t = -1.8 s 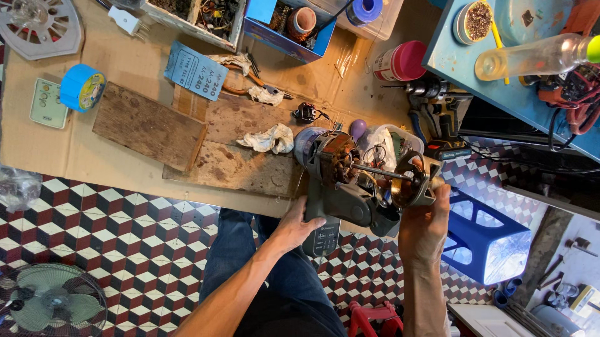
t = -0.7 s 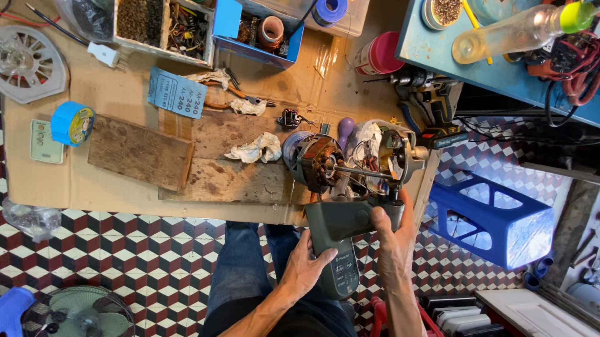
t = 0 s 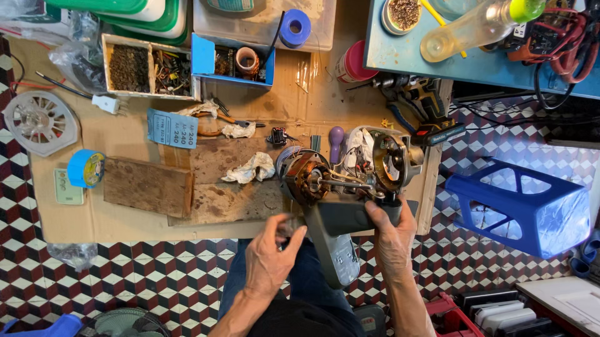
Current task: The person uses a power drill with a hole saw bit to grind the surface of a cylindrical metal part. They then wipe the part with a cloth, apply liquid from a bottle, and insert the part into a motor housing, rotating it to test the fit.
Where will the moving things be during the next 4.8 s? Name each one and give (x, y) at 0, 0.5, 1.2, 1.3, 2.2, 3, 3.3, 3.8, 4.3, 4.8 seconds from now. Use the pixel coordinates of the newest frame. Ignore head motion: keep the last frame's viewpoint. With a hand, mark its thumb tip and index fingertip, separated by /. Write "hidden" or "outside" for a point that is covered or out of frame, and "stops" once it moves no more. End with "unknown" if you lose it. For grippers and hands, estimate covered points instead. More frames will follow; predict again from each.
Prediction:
metal motor housing with grey control panel arm: (356, 214) (364, 216) (390, 218) (394, 216) (392, 215) (352, 219) (354, 219) (355, 229) (370, 230) (359, 226)
left hand: (302, 234)/(288, 220) (353, 206)/(347, 184) (388, 203)/(384, 182) (390, 201)/(387, 180) (389, 200)/(389, 182) (328, 256)/(306, 238) (350, 256)/(346, 242) (352, 288)/(352, 271) (373, 283)/(376, 267) (307, 211)/(281, 173)
right hand: (372, 206)/(376, 190) (361, 219)/(373, 198) (381, 224)/(392, 201) (385, 222)/(393, 201) (377, 221)/(395, 197) (362, 218)/(380, 199) (364, 215)/(383, 197) (365, 220)/(384, 206) (363, 223)/(379, 206) (348, 223)/(359, 205)

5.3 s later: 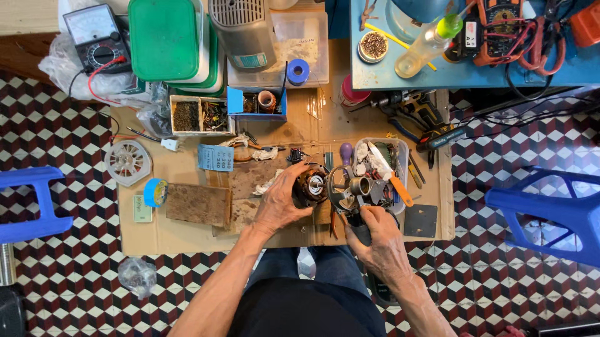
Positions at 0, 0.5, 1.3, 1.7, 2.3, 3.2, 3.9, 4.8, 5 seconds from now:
fan motor with copper windings and shaft: (311, 185) (307, 186) (306, 184) (306, 183) (304, 184) (317, 193) (309, 192) (299, 182) (300, 180)
metal motor housing with grey control panel arm: (357, 223) (348, 229) (340, 224) (338, 225) (331, 222) (318, 235) (307, 225) (301, 221) (301, 220)
left hand: (311, 207)/(305, 166) (304, 207)/(309, 165) (304, 208)/(310, 162) (305, 207)/(311, 163) (301, 220)/(303, 163) (320, 219)/(329, 193) (308, 211)/(315, 188) (297, 195)/(302, 161) (299, 194)/(304, 159)
right hand: (348, 230)/(361, 208) (337, 238)/(350, 217) (331, 233)/(344, 214) (328, 233)/(342, 214) (321, 233)/(334, 213) (303, 239)/(315, 222) (294, 241)/(310, 214) (283, 224)/(323, 196) (285, 223)/(319, 198)

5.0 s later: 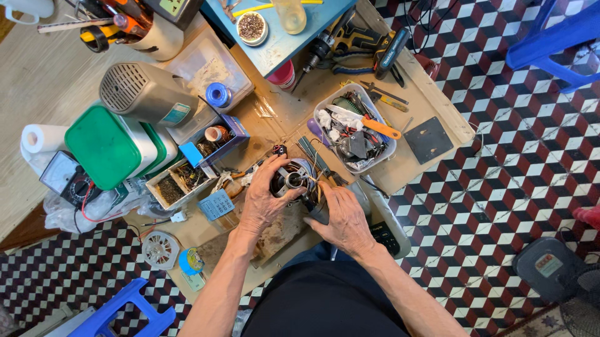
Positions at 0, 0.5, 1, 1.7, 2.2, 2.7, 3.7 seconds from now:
fan motor with copper windings and shaft: (292, 181) (297, 174) (307, 173) (313, 175) (315, 174) (315, 173) (352, 156)
metal motor housing with grey control panel arm: (320, 213) (335, 195) (346, 195) (346, 197) (350, 197) (345, 195) (370, 194)
left hand: (302, 192)/(286, 159) (319, 183)/(282, 142) (322, 205)/(282, 168) (326, 192)/(299, 158) (326, 195)/(298, 159) (318, 192)/(298, 154) (364, 178)/(342, 135)
right hand: (310, 222)/(323, 182) (305, 196)/(320, 164) (322, 175)/(328, 153) (313, 185)/(328, 153) (314, 188)/(333, 154) (314, 192)/(330, 153) (369, 164)/(377, 127)

